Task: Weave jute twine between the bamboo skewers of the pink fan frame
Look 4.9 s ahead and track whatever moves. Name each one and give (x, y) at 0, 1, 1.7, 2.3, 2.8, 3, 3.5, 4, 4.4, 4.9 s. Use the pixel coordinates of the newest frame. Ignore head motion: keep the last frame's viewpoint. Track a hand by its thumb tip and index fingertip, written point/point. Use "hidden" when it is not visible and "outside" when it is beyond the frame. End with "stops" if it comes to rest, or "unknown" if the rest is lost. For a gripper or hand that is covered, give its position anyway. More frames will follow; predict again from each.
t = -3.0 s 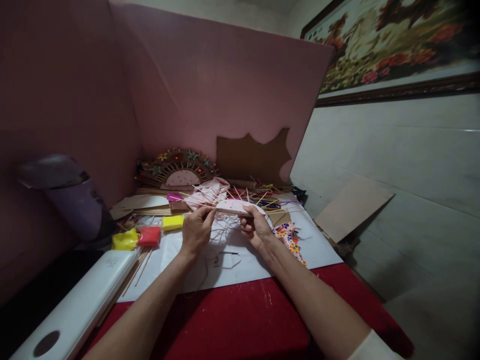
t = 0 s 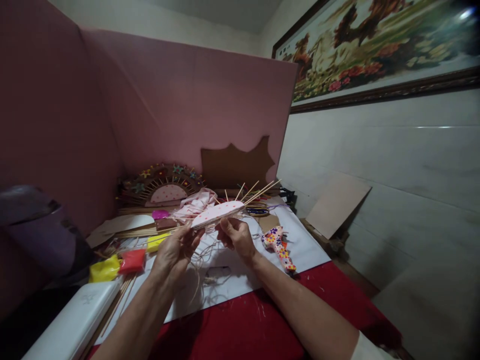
jute twine: (204, 258) (202, 262) (208, 264) (209, 265) (209, 266) (209, 264) (208, 264) (210, 261) (208, 261) (211, 256)
left hand: (192, 226)/(191, 223) (193, 222)/(193, 222) (205, 226)/(200, 233) (205, 227)/(202, 232) (206, 228)/(202, 237) (202, 228)/(200, 231) (201, 230)/(199, 231) (205, 232)/(203, 233) (202, 229)/(201, 231) (199, 231)/(198, 230)
right hand: (224, 217)/(218, 230) (214, 228)/(215, 237) (207, 231)/(201, 243) (206, 235)/(209, 246) (206, 235)/(208, 248) (205, 241)/(207, 246) (204, 243)/(206, 245) (212, 235)/(212, 243) (212, 239)/(209, 243) (222, 227)/(218, 237)

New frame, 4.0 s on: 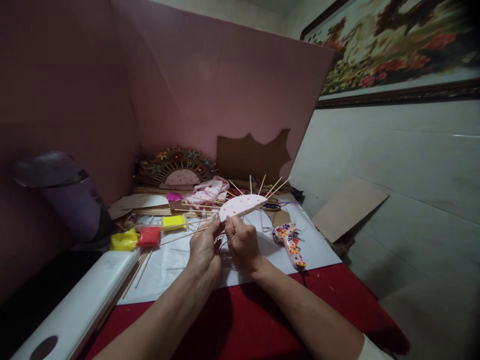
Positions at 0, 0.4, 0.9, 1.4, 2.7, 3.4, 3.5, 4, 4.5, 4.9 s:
pink fan frame with bamboo skewers: (241, 205) (237, 202) (236, 203) (234, 199) (248, 209) (251, 209) (251, 209) stops
floral hot glue gun: (289, 241) (289, 241) (289, 241) (289, 241) (265, 246) (265, 242) (259, 246) stops
jute twine: (223, 245) (222, 244) (225, 240) (227, 230) (226, 239) stops
left hand: (221, 216)/(219, 218) (218, 214)/(217, 215) (215, 215)/(213, 214) (213, 209)/(210, 210) (224, 213)/(223, 218) (226, 215)/(224, 221) stops
right hand: (227, 220)/(225, 228) (227, 224)/(223, 228) (238, 214)/(233, 223) (296, 215)/(299, 222) (258, 258)/(263, 277) (255, 255)/(258, 271) (252, 258)/(252, 268) (255, 258)/(253, 267) (253, 257)/(249, 265) (251, 258)/(249, 268)

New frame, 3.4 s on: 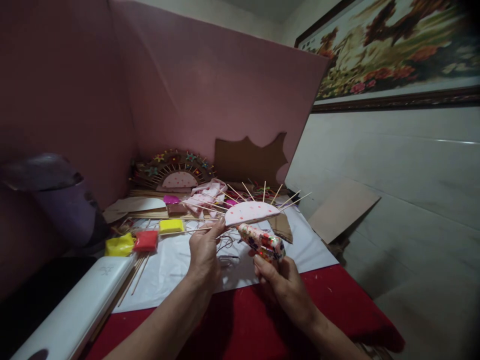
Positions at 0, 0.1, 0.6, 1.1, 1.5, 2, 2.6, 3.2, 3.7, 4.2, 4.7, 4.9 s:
right hand: (256, 258)/(258, 274) (253, 261)/(252, 272) (255, 262)/(253, 270) (253, 261)/(249, 268) (252, 261)/(249, 272) (252, 262)/(246, 266) (254, 263)/(248, 259) (253, 264)/(246, 264) (254, 266)/(245, 259) (254, 262)/(249, 264) (255, 274)/(246, 262) (254, 271)/(244, 262)

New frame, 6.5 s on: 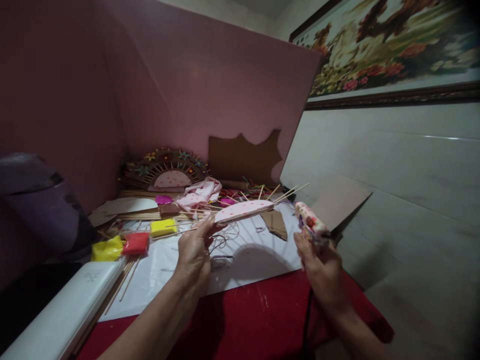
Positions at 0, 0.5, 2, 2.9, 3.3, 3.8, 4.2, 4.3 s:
pink fan frame with bamboo skewers: (243, 209) (244, 209) (241, 217) (239, 219) (245, 209) (261, 208) (260, 199) (261, 200)
floral hot glue gun: (313, 227) (279, 232) (286, 237) stops
jute twine: (223, 236) (222, 239) (220, 245) (219, 248) (220, 240) (230, 246) (229, 252) (230, 253)
left hand: (217, 218)/(215, 217) (217, 217)/(215, 217) (223, 218)/(223, 220) (223, 220)/(222, 222) (219, 215)/(216, 221) (237, 225)/(236, 224) (238, 224)/(241, 219) (238, 224)/(242, 221)
right hand: (293, 237)/(294, 233) (277, 235)/(282, 224) (234, 227)/(238, 217) (235, 229)/(233, 213) (253, 232)/(250, 239) (241, 213)/(241, 213) (249, 205)/(245, 206) (249, 207)/(246, 207)

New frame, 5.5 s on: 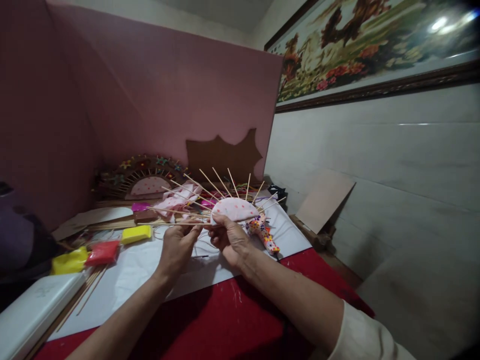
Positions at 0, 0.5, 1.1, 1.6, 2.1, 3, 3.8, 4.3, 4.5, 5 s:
pink fan frame with bamboo skewers: (234, 210) (264, 198) (251, 202) (240, 211) (237, 215) (231, 218) (232, 216) (232, 213) (230, 214) (225, 206)
jute twine: (199, 240) (205, 239) (197, 253) (199, 262) (198, 263) (197, 265) (200, 262) (199, 261) (199, 264) (193, 262)
left hand: (204, 225)/(208, 224) (193, 217)/(193, 224) (187, 216)/(187, 212) (213, 227)/(214, 228) (208, 224)/(207, 227) (203, 222)/(203, 224) (206, 225)/(200, 231) (204, 223)/(194, 232) (202, 223)/(190, 233) (194, 230)/(192, 235)
right hand: (213, 215)/(214, 219) (244, 192)/(246, 196) (228, 203)/(233, 208) (219, 214)/(222, 218) (216, 220)/(221, 223) (218, 220)/(215, 223) (215, 221)/(211, 225) (213, 221)/(211, 224) (212, 222)/(210, 225) (216, 225)/(214, 231)

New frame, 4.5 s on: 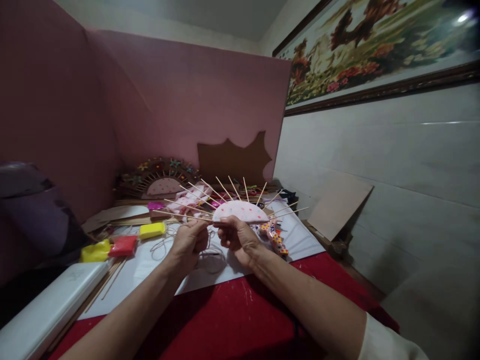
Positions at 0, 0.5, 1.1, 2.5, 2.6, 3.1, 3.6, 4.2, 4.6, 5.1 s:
pink fan frame with bamboo skewers: (240, 212) (235, 204) (249, 194) (259, 197) (260, 197) (259, 200) (257, 200) stops
jute twine: (210, 259) (205, 255) (205, 245) (187, 231) (186, 231) (186, 232) (184, 230) (186, 230) (183, 232) (181, 228)
right hand: (223, 220)/(221, 222) (227, 221)/(224, 228) (242, 211)/(240, 214) (246, 199)/(241, 200) (246, 199)/(241, 201) (247, 200)/(243, 201) (244, 202)/(241, 203) (242, 203)/(240, 204) (241, 203)/(239, 201) (233, 206)/(235, 212)

